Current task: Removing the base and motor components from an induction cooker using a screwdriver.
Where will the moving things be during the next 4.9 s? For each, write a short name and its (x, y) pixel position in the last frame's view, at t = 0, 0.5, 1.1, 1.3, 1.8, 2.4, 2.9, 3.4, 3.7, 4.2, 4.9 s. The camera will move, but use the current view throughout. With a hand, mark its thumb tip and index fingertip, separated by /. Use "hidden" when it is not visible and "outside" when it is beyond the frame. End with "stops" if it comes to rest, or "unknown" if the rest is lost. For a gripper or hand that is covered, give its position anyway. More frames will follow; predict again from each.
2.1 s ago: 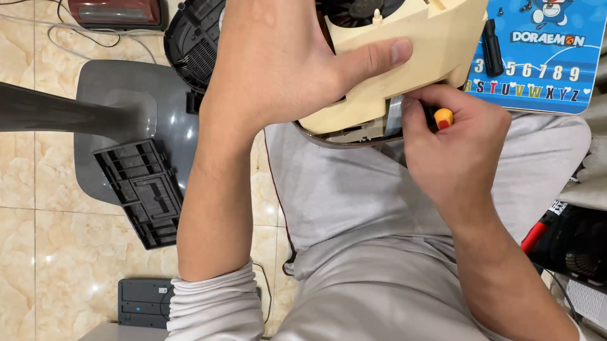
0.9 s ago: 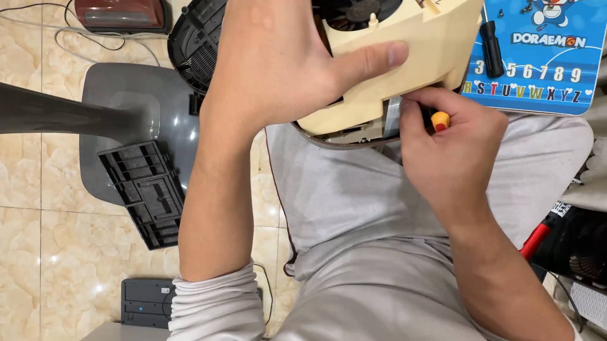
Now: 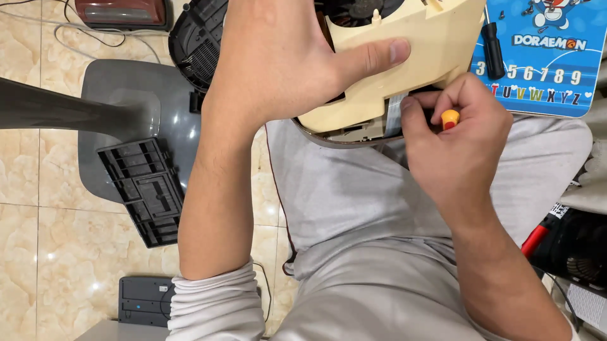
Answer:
opened induction cooker: (398, 72) (394, 69) (394, 69) (392, 70) (389, 71) stops
long yellow-handled screwdriver: (451, 118) (446, 119) (448, 122) (443, 130) (430, 150) (425, 160) (423, 161) (423, 160) (424, 161) (417, 165) (408, 169)
left hand: (393, 48)/outside (393, 41)/outside (392, 42)/outside (390, 44)/outside (386, 48)/outside (385, 50)/outside (384, 52)/outside (382, 59)/outside stops
right hand: (410, 105)/(437, 128) (405, 103)/(418, 120) (413, 115)/(415, 116) (419, 124)/(397, 120) (399, 134)/(392, 109) (397, 139)/(394, 112) (395, 140)/(391, 107) (395, 140)/(392, 108) (396, 141)/(389, 105) (393, 140)/(392, 103) (390, 140)/(396, 105)

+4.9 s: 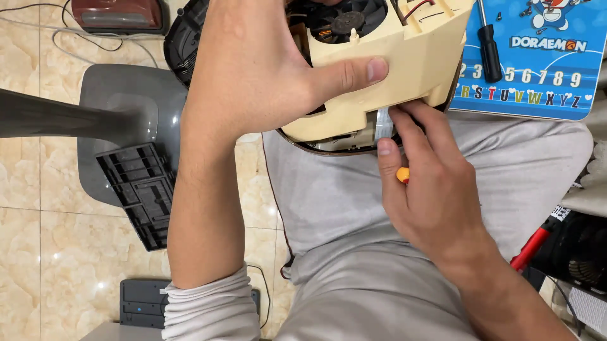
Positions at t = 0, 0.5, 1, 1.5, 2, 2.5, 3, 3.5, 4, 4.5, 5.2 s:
opened induction cooker: (377, 78) (378, 79) (379, 79) (381, 79) (378, 76) (376, 73) (371, 74) (369, 73) (370, 69) stops
long yellow-handled screwdriver: (403, 174) (403, 175) (400, 173) (403, 172) (398, 173) (393, 174) (382, 178) (475, 199) (475, 199) (496, 209) (493, 206)
left hand: (375, 68)/outside (375, 70)/outside (375, 73)/outside (374, 76)/outside (373, 81)/outside (373, 82)/(343, 2) (373, 86)/outside (367, 91)/outside (363, 97)/(313, 13) (362, 93)/(315, 10) (358, 87)/(316, 6)
right hand: (385, 145)/(391, 109) (384, 146)/(385, 117) (383, 143)/(389, 123) (382, 143)/(385, 133) (378, 144)/(387, 133) (377, 146)/(381, 135) (360, 157)/(367, 133) (323, 184)/(368, 125) (335, 191)/(368, 120) (349, 190)/(367, 127) (397, 179)/(370, 126)

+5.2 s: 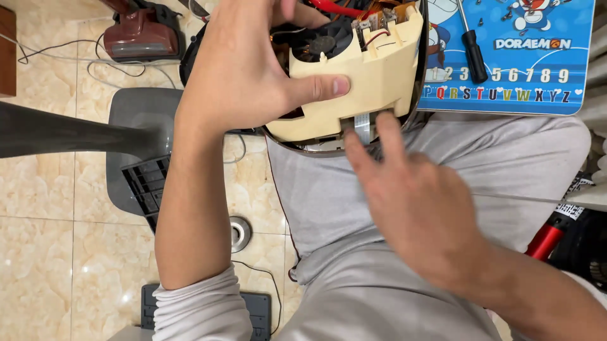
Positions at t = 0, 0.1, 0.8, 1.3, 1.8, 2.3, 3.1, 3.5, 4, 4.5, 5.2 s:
long yellow-handled screwdriver: (478, 194) (473, 198) (452, 192) (447, 197) (449, 194) (456, 188) (454, 190) (452, 192) (453, 187) (449, 189) (372, 171)
left hand: (341, 89)/(296, 20) (342, 92)/(289, 24) (341, 92)/(283, 28) (343, 92)/(288, 27) (345, 87)/(303, 18) (344, 86)/(303, 11) (343, 88)/(302, 8) (343, 88)/(300, 7) (342, 89)/(302, 14) (347, 90)/(310, 24) (352, 90)/(311, 29)
right hand: (388, 173)/(358, 124) (375, 166)/(355, 128) (364, 170)/(357, 124) (356, 168)/(359, 121) (354, 164)/(357, 117) (351, 164)/(355, 135) (350, 166)/(356, 128) (348, 166)/(355, 124) (348, 168)/(360, 133) (345, 169)/(355, 136) (364, 167)/(367, 127)

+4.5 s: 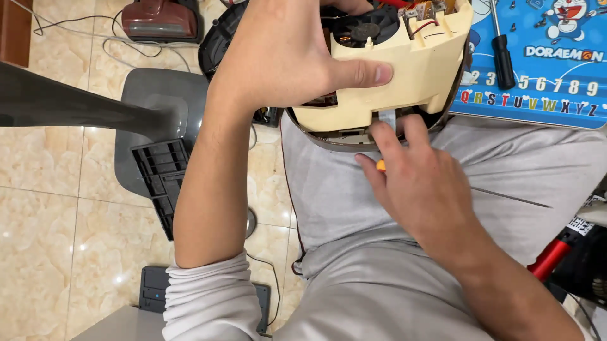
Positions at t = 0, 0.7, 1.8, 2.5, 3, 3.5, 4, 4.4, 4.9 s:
long yellow-handled screwdriver: (474, 189) (395, 166) (385, 171) (386, 169) (386, 169) (385, 169) (387, 169) (386, 170) (382, 171)
right hand: (365, 162)/(380, 129) (386, 161)/(394, 120) (382, 171)/(390, 112) (379, 172)/(392, 111) (377, 169)/(391, 111) stops

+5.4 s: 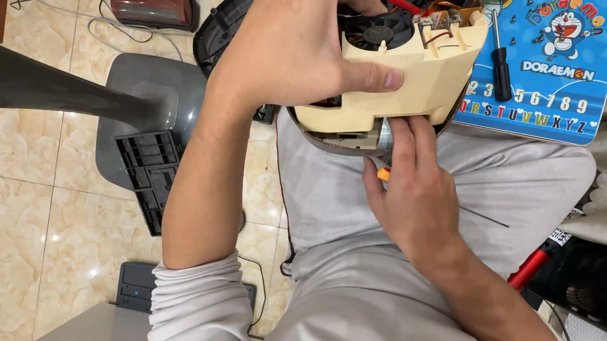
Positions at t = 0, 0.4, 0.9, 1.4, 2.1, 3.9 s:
opened induction cooker: (387, 66) (385, 67) (387, 70) (382, 77) (377, 78) (364, 56)
long yellow-handled screwdriver: (383, 174) (406, 183) (401, 180) (378, 171) (378, 172) hidden
left hand: (391, 83)/(365, 12) (390, 85)/(365, 9) (391, 87)/(366, 17) (387, 85)/(347, 56) (384, 101)/(361, 23) (373, 142)/(338, 81)
right hand: (371, 165)/(397, 113) (383, 169)/(399, 124) (378, 172)/(389, 143) (392, 171)/(384, 141) (380, 172)/(381, 140) (510, 150)/(517, 145)

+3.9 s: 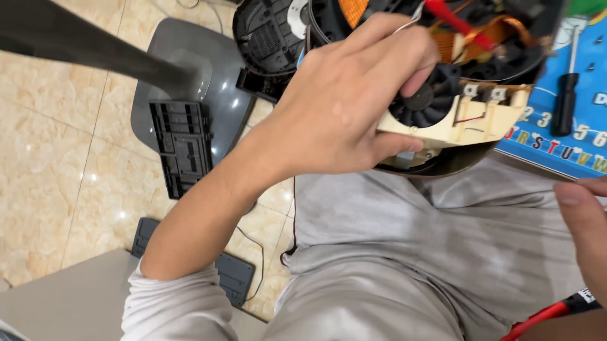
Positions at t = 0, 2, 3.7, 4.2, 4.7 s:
opened induction cooker: (436, 62) outside outside (420, 10) (416, 6)
left hand: (421, 156)/(403, 85) (346, 119)/(294, 69) (526, 132)/(550, 122) (363, 149)/(353, 140) (391, 179)/(372, 169)
right hand: (569, 192)/(579, 187) outside unknown

